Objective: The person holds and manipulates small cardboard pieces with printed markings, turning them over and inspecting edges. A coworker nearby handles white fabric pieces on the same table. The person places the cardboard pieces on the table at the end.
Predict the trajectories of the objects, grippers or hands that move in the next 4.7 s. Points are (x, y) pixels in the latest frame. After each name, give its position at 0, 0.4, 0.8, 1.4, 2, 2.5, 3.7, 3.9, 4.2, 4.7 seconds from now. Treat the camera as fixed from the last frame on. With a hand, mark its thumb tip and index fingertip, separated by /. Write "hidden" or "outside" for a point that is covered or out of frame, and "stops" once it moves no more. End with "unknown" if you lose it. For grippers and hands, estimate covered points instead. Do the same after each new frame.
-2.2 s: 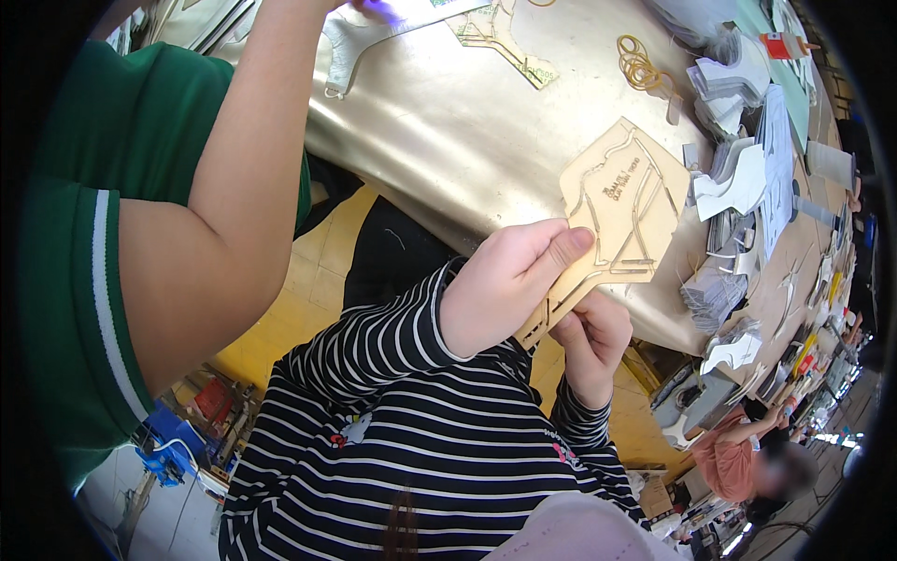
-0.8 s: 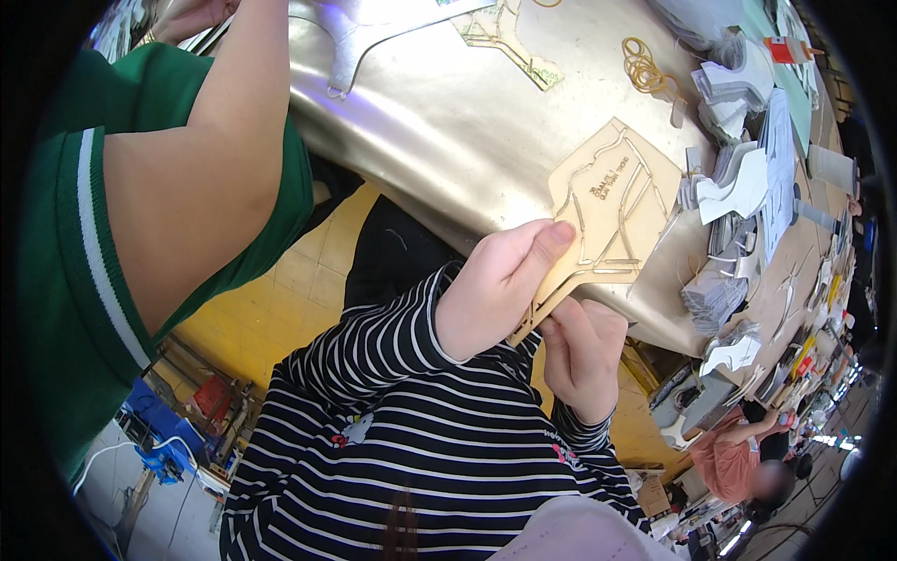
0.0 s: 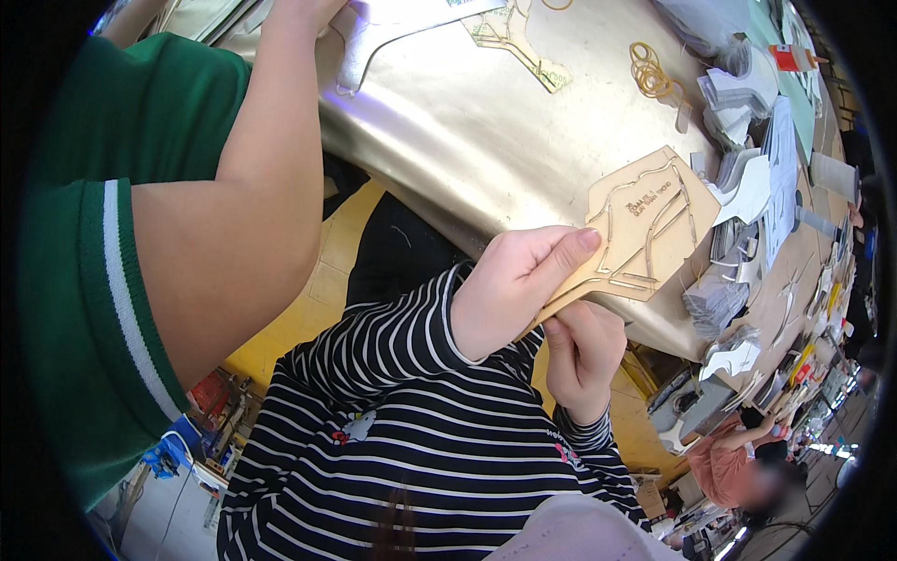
tan slotted cardboard template: (639, 236) (629, 209) (617, 223) (616, 221) (608, 214) (619, 224) (614, 219) (611, 216) (611, 224) (616, 224)
left hand: (587, 226)/(600, 265) (578, 217)/(592, 256) (573, 231)/(581, 265) (571, 233)/(579, 272) (569, 239)/(570, 278) (578, 252)/(572, 284) (569, 251)/(561, 279) stops
right hand: (540, 315)/(542, 311) (547, 307)/(542, 303) (581, 290)/(574, 271) (556, 309)/(547, 307) (552, 320)/(623, 247) (559, 326)/(555, 313) (561, 313)/(550, 308) (568, 305)/(555, 295) (584, 293)/(573, 274) (570, 307)/(565, 303)

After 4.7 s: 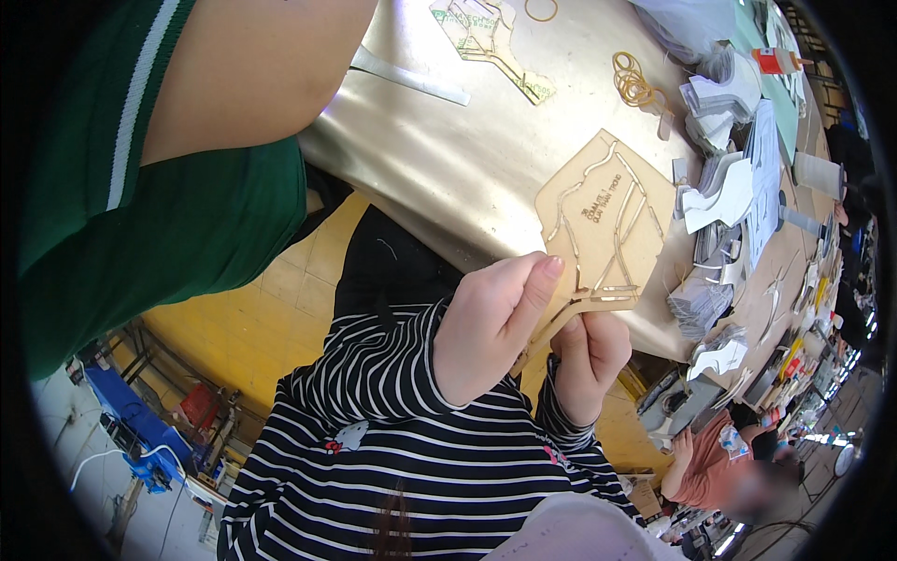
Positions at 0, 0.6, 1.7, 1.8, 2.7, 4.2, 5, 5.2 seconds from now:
tan slotted cardboard template: (598, 234) (554, 153) (592, 178) (595, 185) (606, 201) (612, 200) (607, 198) (596, 192)
left hand: (554, 261)/(548, 291) (529, 206)/(506, 230) (542, 212)/(540, 217) (547, 212)/(540, 223) (558, 215)/(562, 246) (557, 228)/(557, 271) (554, 231)/(553, 270) (547, 227)/(545, 267)
right hand: (555, 316)/(550, 312) (550, 305)/(549, 255) (545, 283)/(544, 255) (542, 287)/(540, 259) (535, 289)/(520, 284) (536, 299)/(522, 298) (549, 302)/(525, 295) (548, 297)/(524, 293)

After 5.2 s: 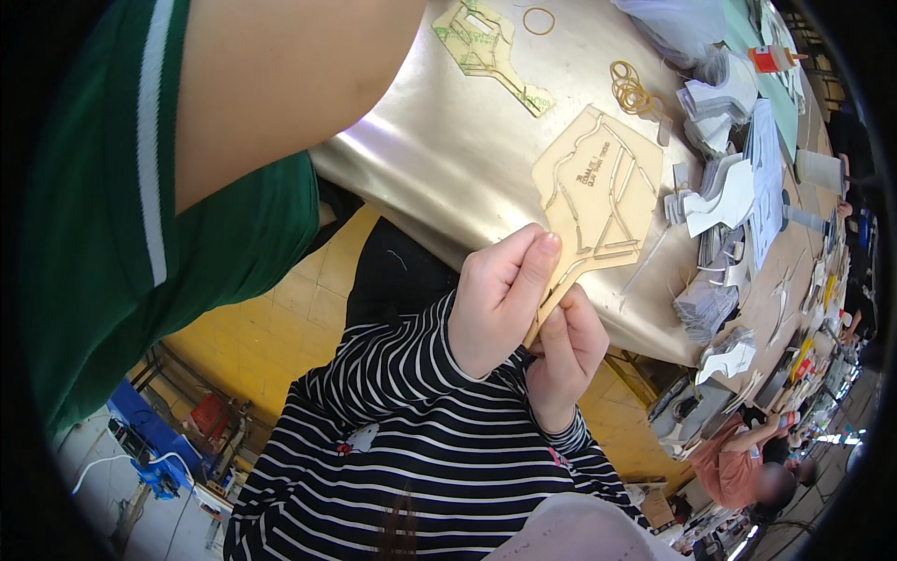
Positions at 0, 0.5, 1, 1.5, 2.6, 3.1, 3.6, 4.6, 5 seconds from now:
tan slotted cardboard template: (594, 199) (592, 199) (593, 197) (596, 204) (515, 134) (529, 141) (552, 149) (649, 252) (623, 246)
small pointed metal blade: hidden hidden hidden hidden (566, 293) (576, 287) (573, 288) (579, 275) (576, 279)
left hand: (547, 234)/(547, 272) (539, 230)/(546, 269) (542, 233)/(542, 273) (543, 235)/(538, 274) (490, 184)/(485, 220) (493, 178)/(502, 221) (519, 195)/(520, 226) (556, 254)/(562, 238) (538, 230)/(545, 221)
right hand: (551, 301)/(528, 299) (545, 301)/(524, 298) (547, 298)/(528, 303) (542, 301)/(522, 302) (558, 302)/(552, 272) (568, 297)/(571, 253) (568, 297)/(562, 254) (576, 277)/(569, 247) (612, 263)/(604, 258)

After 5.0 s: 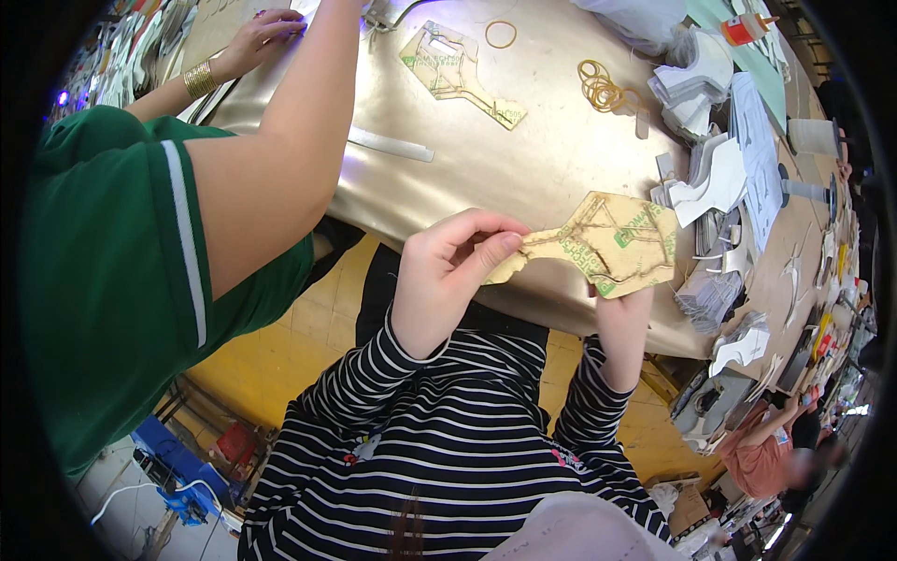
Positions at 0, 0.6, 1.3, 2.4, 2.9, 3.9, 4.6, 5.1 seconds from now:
tan slotted cardboard template: (605, 245) (548, 282) (475, 289) (469, 251) (540, 334) (557, 331) (598, 327) (620, 313)
small pointed metal blade: (560, 284) (561, 288) (516, 297) (513, 253) hidden hidden hidden hidden
left hand: (512, 241)/(520, 231) (506, 225)/(505, 223) (463, 205)/(486, 177) (495, 256)/(492, 236) (521, 297)/(533, 252) (528, 296)/(550, 251) (551, 293)/(572, 255) (532, 289)/(573, 271)
right hand: (601, 263)/(594, 260) (566, 296)/(564, 257) (517, 300)/(508, 280) (519, 264)/(515, 247) (558, 287)/(556, 255) (567, 290)/(563, 266) (561, 291)/(564, 259) (583, 285)/(579, 255)

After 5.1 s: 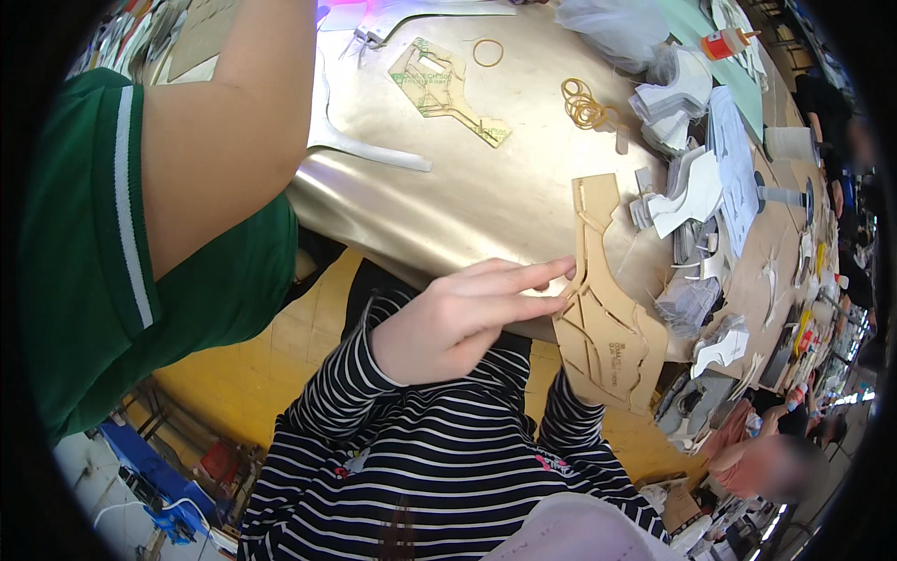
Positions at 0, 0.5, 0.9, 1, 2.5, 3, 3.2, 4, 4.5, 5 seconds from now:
tan slotted cardboard template: (605, 323) (536, 342) (523, 351) (523, 351) (534, 345) (517, 359) (507, 366) (516, 372) (516, 369) (502, 383)
left hand: (522, 303)/(560, 285) (536, 226)/(529, 265) (522, 220)/(537, 264) (521, 220)/(536, 264) (522, 252)/(518, 281) (523, 259)/(514, 287) (526, 278)/(511, 294) (524, 280)/(517, 300) (526, 275)/(513, 295) (521, 284)/(511, 309)
right hand: (569, 297)/(564, 269) (509, 319)/(514, 290) (509, 305)/(509, 292) (517, 305)/(509, 298) (528, 288)/(521, 288) (525, 303)/(525, 306) (526, 313)/(526, 317) (536, 301)/(525, 294) (535, 302)/(517, 297) (528, 318)/(518, 314)

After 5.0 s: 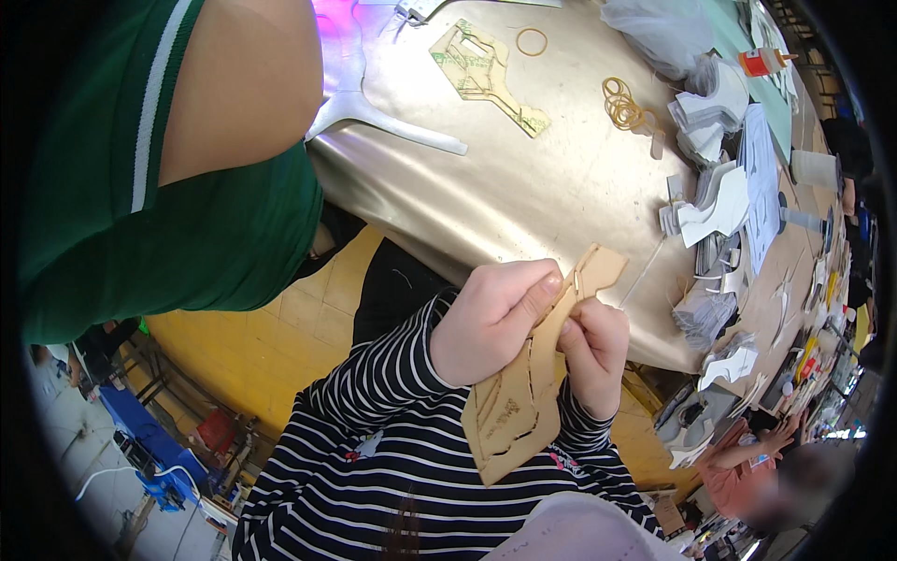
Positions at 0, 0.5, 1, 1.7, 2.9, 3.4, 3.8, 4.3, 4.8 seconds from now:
tan slotted cardboard template: (526, 379) (548, 365) (532, 366) (532, 347) (553, 365) (542, 345) (554, 345) (540, 358) (552, 363)
left hand: (555, 279)/(540, 303) (563, 275)/(551, 288) (559, 269)/(540, 289) (555, 264)/(545, 285) (570, 289)/(557, 312) (555, 260)/(542, 289) (557, 264)/(549, 290) (558, 269)/(546, 307) (559, 275)/(546, 309)
right hand: (555, 314)/(546, 309) (571, 296)/(548, 283) (564, 300)/(545, 295) (575, 280)/(554, 275) (589, 282)/(575, 278) (557, 299)/(546, 292) (556, 295)/(546, 285) (554, 308)/(543, 303) (570, 300)/(554, 294)

